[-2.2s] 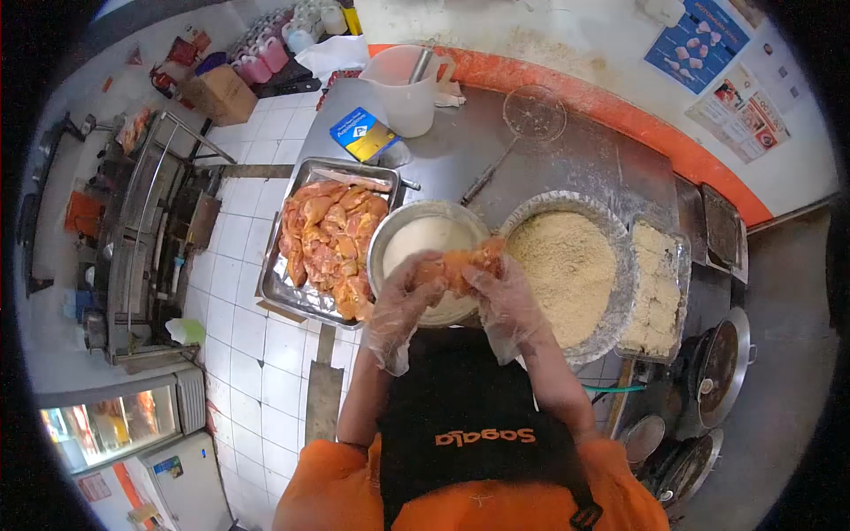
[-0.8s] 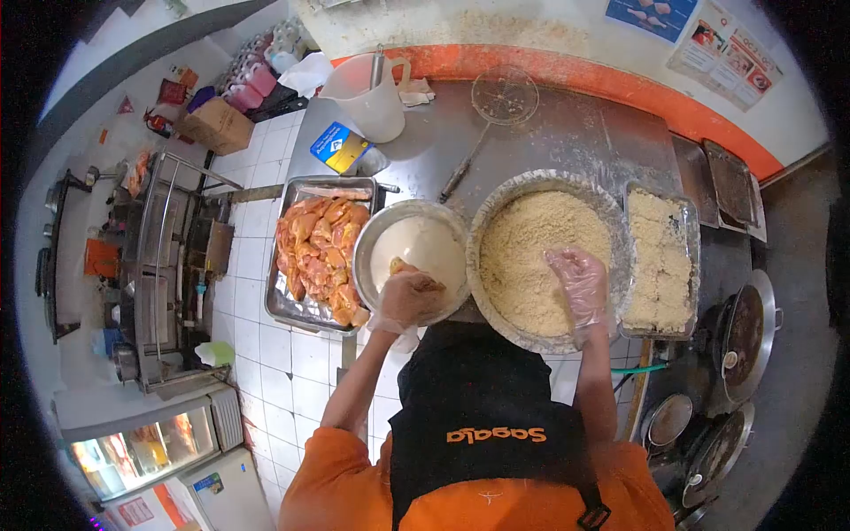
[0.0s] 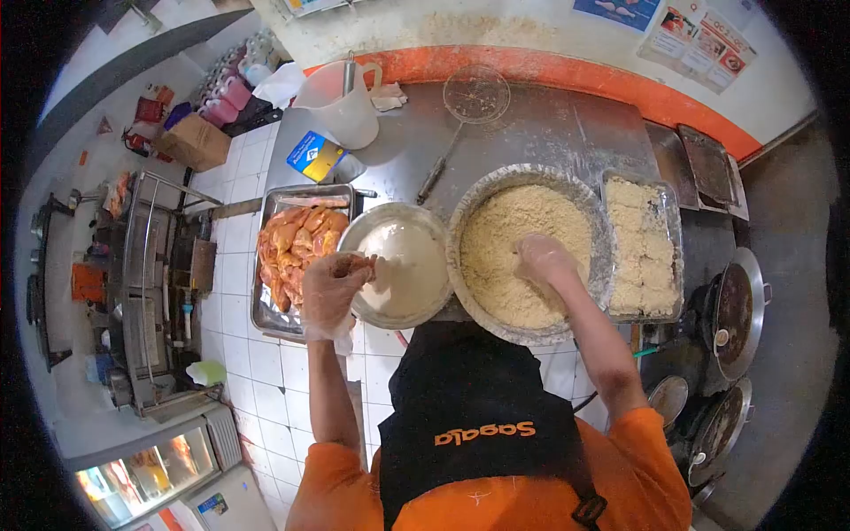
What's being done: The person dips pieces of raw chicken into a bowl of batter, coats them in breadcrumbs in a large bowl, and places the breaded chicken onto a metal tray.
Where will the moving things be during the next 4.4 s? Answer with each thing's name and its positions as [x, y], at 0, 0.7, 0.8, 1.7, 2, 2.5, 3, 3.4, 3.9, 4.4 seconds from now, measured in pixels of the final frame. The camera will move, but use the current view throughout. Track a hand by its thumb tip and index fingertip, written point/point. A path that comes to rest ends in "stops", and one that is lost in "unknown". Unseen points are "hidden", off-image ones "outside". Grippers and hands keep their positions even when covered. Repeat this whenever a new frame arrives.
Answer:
chicken piece: [379, 272] [470, 229] [514, 218] hidden hidden hidden hidden hidden hidden hidden
left hand: [370, 272]/[364, 264] [461, 228]/[450, 211] [490, 223]/[479, 209] [489, 247]/[493, 231] [498, 269]/[500, 245] [487, 245]/[489, 229] [487, 231]/[484, 215] [490, 249]/[486, 240] [500, 261]/[502, 232] [497, 265]/[506, 244]
right hand: [524, 269]/[519, 246] [525, 281]/[521, 260] [546, 280]/[546, 263] [526, 278]/[535, 271] [536, 247]/[548, 223] [526, 241]/[549, 221] [523, 248]/[549, 224] [525, 290]/[542, 277] [526, 275]/[534, 267] [556, 260]/[561, 253]

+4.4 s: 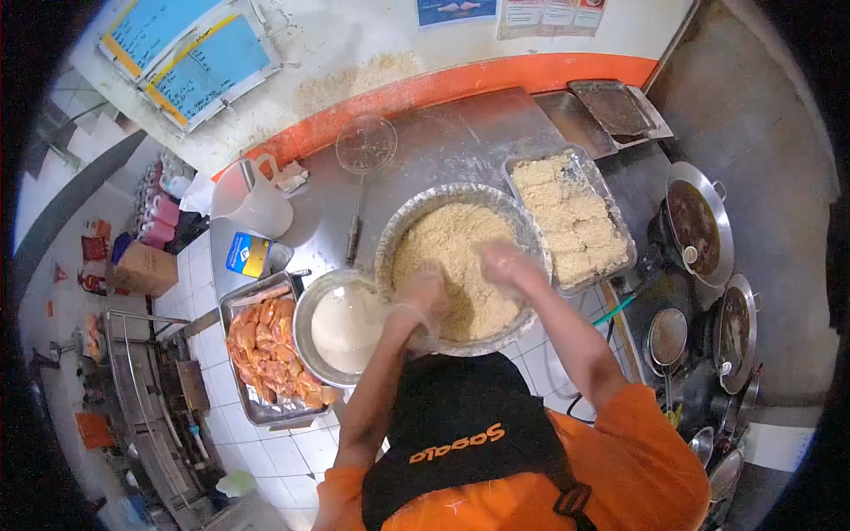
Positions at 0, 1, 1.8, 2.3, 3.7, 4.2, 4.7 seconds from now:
chicken piece: hidden [526, 205] [576, 184] [577, 184] hidden hidden [560, 195]
chicken piece: hidden hidden hidden hidden [253, 387] [246, 390] [322, 328]
left hand: [434, 293]/[435, 271] [350, 342]/[336, 319] [353, 365]/[335, 342] [301, 384]/[285, 365] [258, 383]/[253, 381] [236, 393]/[242, 387] [300, 345]/[300, 327]
right hand: [485, 266]/[489, 257] [548, 187]/[539, 190] [584, 177]/[587, 176] [592, 183]/[592, 181] [497, 242]/[492, 227] [500, 238]/[496, 225] [346, 317]/[344, 310]

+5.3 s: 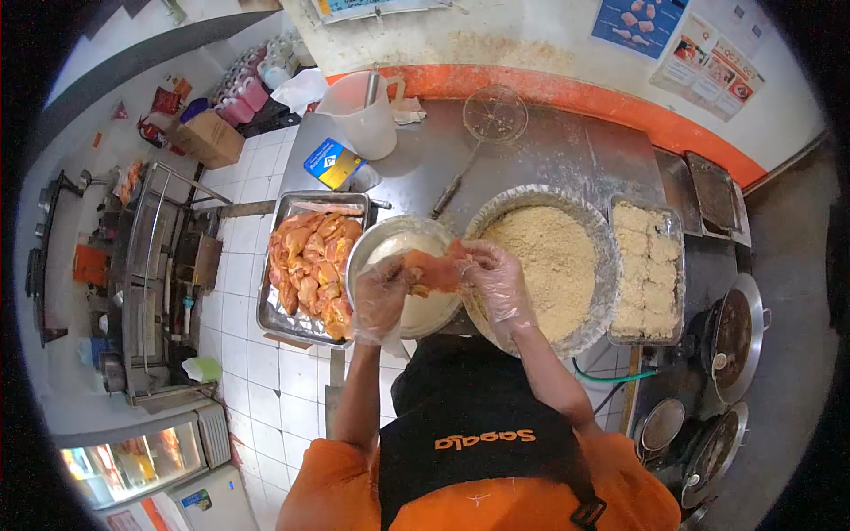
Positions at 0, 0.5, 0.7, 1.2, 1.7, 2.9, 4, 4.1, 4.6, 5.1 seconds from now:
chicken piece: [436, 269] [410, 276] [416, 283] [396, 274] [386, 272] [539, 257] hidden hidden hidden hidden
left hand: [415, 270]/[414, 258] [419, 289]/[410, 283] [413, 289]/[407, 285] [398, 265]/[386, 267] [382, 270]/[373, 263] [508, 259]/[498, 252] [499, 270]/[501, 251] [492, 262]/[496, 246] [497, 268]/[502, 251] [511, 270]/[522, 243]
right hand: [461, 263]/[464, 248] [544, 237]/[537, 240] [527, 258]/[540, 234] [522, 276]/[526, 253] [522, 283]/[520, 242] [543, 289]/[559, 274] [529, 262]/[547, 248] [530, 255]/[541, 245] [548, 292]/[565, 273] [537, 298]/[544, 288]

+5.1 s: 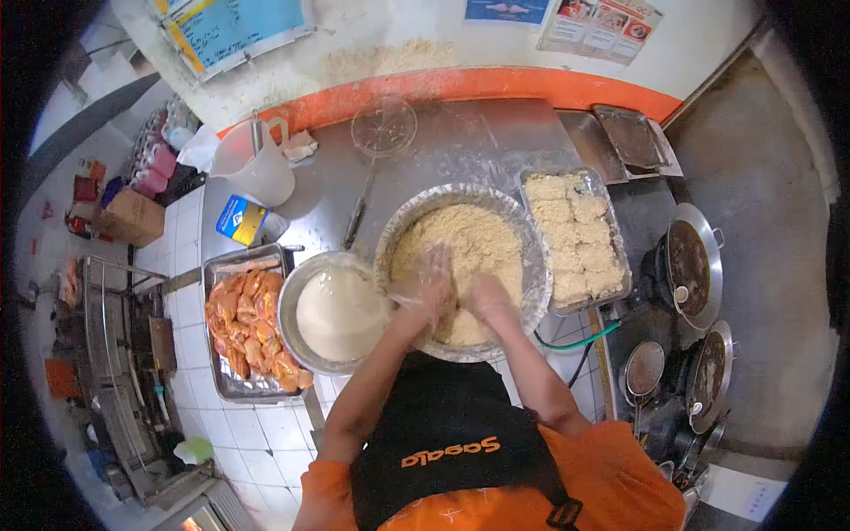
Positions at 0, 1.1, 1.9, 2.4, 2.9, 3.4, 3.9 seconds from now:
chicken piece: hidden [511, 237] [607, 176] [526, 212] stops
chicken piece: hidden hidden hidden hidden [233, 366] [263, 333] [359, 308]
left hand: [435, 278]/[438, 248] [366, 337]/[358, 285] [285, 416]/[261, 385] [242, 380]/[231, 364] [237, 365]/[228, 359] [277, 349]/[253, 315] [354, 320]/[342, 290]
right hand: [469, 297]/[474, 284] [507, 222]/[505, 218] [583, 172]/[583, 173] [594, 191]/[593, 186] [596, 217]/[595, 209] [375, 304]/[369, 273] [369, 304]/[362, 285]

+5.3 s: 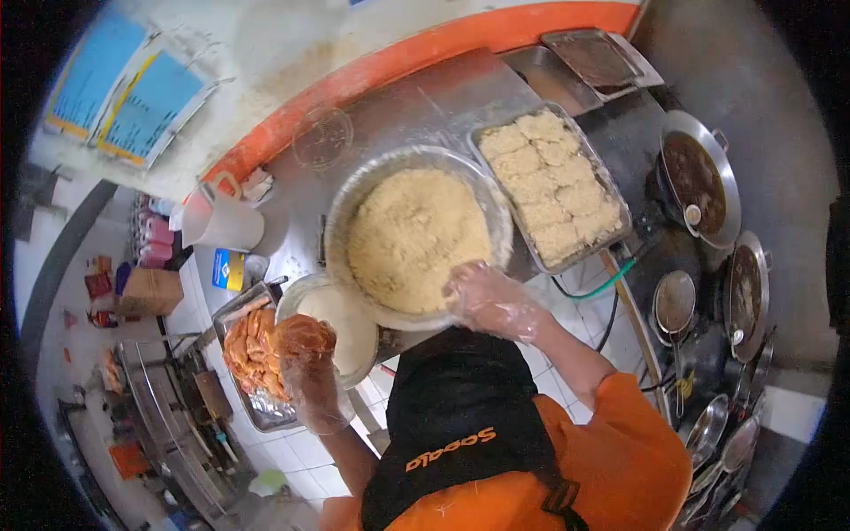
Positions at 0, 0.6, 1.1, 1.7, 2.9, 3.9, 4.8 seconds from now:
chicken piece: [304, 340] [341, 334] [350, 343] [354, 330] [322, 337] [300, 328] [414, 261]
large metal bowl of breadcrumbs: [418, 236] [404, 208] [393, 216] [427, 266] stops
left hand: [321, 349]/[307, 329] [335, 340]/[322, 313] [347, 348]/[347, 334] [339, 337]/[343, 316] [319, 345]/[312, 335] [300, 336]/[294, 332] [402, 278]/[386, 277]
right hand: [461, 314]/[458, 304] [517, 249]/[518, 243] [452, 256]/[452, 260] [491, 306]/[493, 306] [406, 331]/[423, 313] [394, 295]/[368, 242] [458, 267]/[462, 241]

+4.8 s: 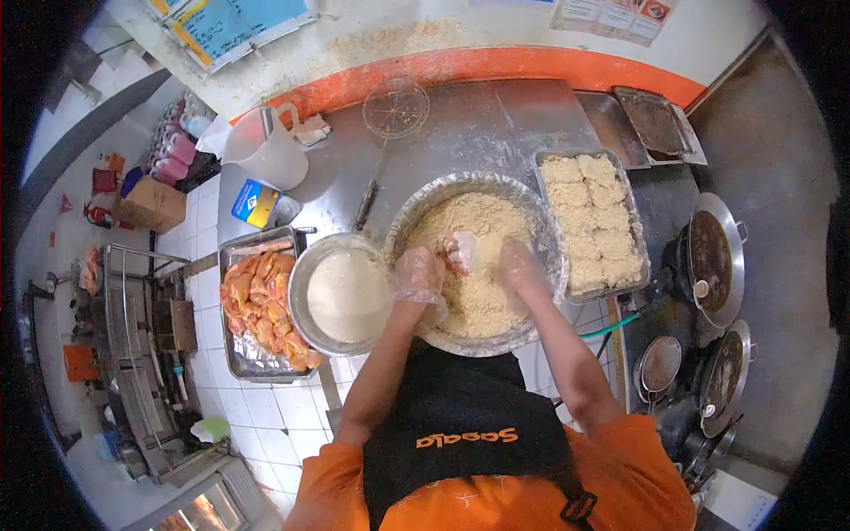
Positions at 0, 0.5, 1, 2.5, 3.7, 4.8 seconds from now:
chicken piece: [458, 252] hidden hidden hidden [494, 254] [562, 175]
left hand: [441, 264]/[426, 259] [432, 245]/[426, 239] [452, 268]/[453, 235] [436, 273]/[421, 231] [398, 299]/[411, 260] [270, 382]/[249, 353]
right hand: [495, 271]/[504, 248] [477, 274]/[482, 260] [482, 258]/[473, 235] [474, 289]/[492, 272] [479, 248]/[492, 235] [574, 176]/[575, 171]

